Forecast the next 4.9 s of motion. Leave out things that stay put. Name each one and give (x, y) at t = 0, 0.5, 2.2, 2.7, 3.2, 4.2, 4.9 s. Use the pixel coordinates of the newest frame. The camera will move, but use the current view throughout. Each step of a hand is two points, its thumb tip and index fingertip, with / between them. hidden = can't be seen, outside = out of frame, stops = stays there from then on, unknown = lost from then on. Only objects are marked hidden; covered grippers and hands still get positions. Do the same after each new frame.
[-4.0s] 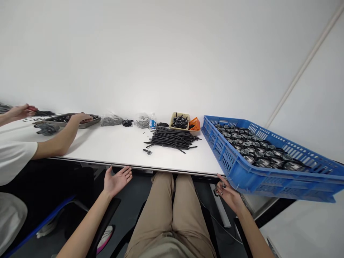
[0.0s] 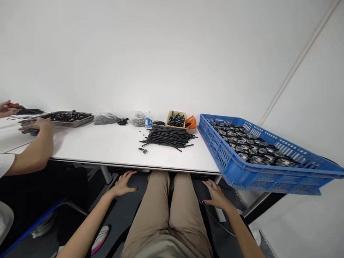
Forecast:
left hand: (135, 188)/(136, 172) (134, 192)/(139, 173) (135, 192)/(135, 188) stops
right hand: (207, 201)/(203, 182) (206, 207)/(201, 181) (200, 204)/(197, 194) stops

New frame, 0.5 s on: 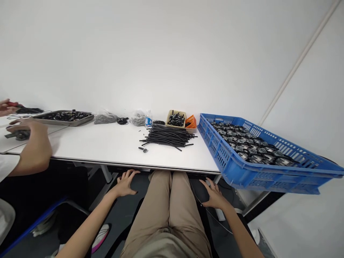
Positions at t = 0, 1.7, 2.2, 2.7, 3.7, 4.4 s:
left hand: (134, 191)/(139, 173) (135, 191)/(135, 187) stops
right hand: (206, 206)/(200, 181) (200, 203)/(197, 193) stops

